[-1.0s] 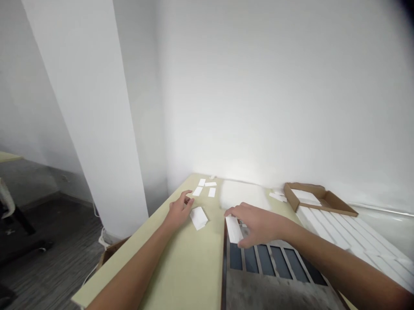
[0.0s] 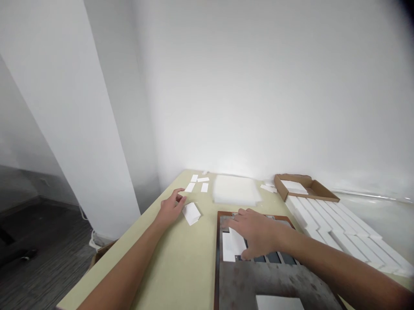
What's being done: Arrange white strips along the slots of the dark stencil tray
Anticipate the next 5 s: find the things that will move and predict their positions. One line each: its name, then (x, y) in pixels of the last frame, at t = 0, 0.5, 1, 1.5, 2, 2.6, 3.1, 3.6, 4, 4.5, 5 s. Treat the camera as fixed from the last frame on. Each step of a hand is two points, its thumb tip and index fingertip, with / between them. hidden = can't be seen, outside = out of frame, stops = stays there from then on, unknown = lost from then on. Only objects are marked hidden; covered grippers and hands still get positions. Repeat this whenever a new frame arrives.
white strip: hidden hidden hidden hidden hidden (263, 250) (259, 246) stops
small stack of white strips: (237, 242) (246, 248) (260, 243) (276, 249) (270, 249) (264, 249) (260, 244) (273, 244) (281, 236) (292, 256) (290, 250)
right hand: (245, 263)/(229, 232) (250, 271)/(236, 235) (266, 263)/(256, 227) (276, 269)/(278, 239) unknown

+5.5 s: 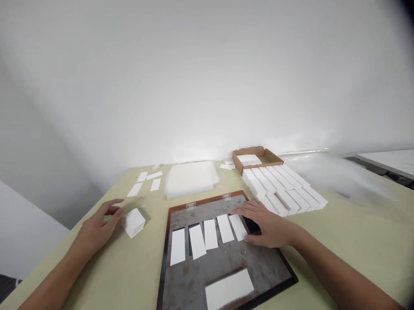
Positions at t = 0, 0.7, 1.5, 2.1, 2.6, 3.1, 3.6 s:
right hand: (249, 240)/(230, 215) (247, 236)/(230, 213) (237, 245)/(223, 217) (234, 241)/(223, 218) (234, 242)/(222, 220) (233, 240)/(224, 224) (232, 239)/(224, 225)

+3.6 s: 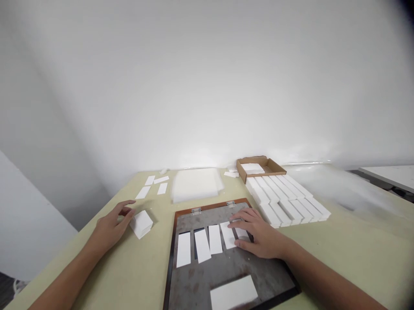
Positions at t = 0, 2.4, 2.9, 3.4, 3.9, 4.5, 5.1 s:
right hand: (237, 245)/(228, 231) (240, 227)/(234, 211) (223, 255)/(210, 227) (225, 252)/(210, 234) (218, 257)/(210, 239) (213, 261)/(215, 254) (208, 257)/(213, 252)

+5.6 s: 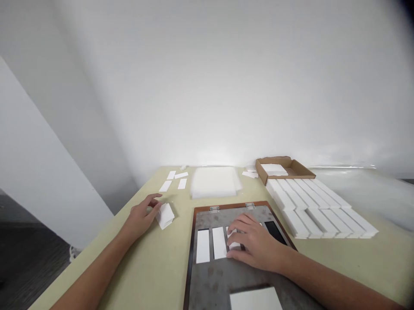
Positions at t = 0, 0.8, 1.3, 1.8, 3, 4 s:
right hand: (227, 255)/(230, 250) (226, 267)/(222, 251) (229, 284)/(220, 266) (229, 286)/(220, 265) (266, 260)/(253, 235) (274, 260)/(262, 241)

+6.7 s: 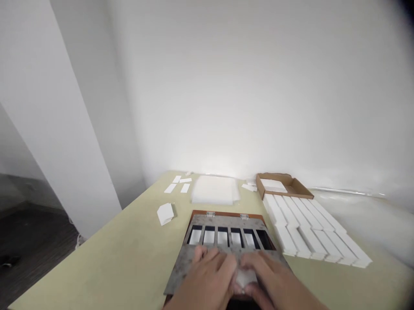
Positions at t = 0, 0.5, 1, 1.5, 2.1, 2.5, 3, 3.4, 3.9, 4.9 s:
hinged slotted metal stencil plate: (230, 251) (234, 191) (228, 187) stops
left hand: (232, 274)/(229, 285) (213, 174)/(215, 170) (187, 243)/(195, 241) (189, 245)/(195, 244) (187, 240)/(190, 246) (175, 230)/(185, 231) (179, 285)/(194, 257) (179, 271)/(195, 250) (174, 267)/(193, 245) (182, 261)/(196, 241)

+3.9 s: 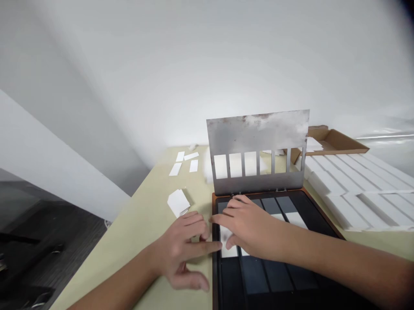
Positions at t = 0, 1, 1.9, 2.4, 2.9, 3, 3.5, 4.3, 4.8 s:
left hand: (213, 300)/(228, 249) (219, 273)/(228, 236) (221, 293)/(233, 257) (214, 246)/(222, 235) (223, 286)/(234, 259) (222, 287)/(233, 260) (221, 288)/(232, 262) (219, 275)/(229, 260) (221, 280)/(229, 262)
right hand: (225, 245)/(218, 227) (217, 271)/(212, 221) (227, 239)/(207, 208) (229, 229)/(206, 213) (223, 222)/(212, 205) (221, 221)/(221, 202) (228, 225)/(220, 215) (233, 234)/(235, 238) (248, 272)/(249, 270)

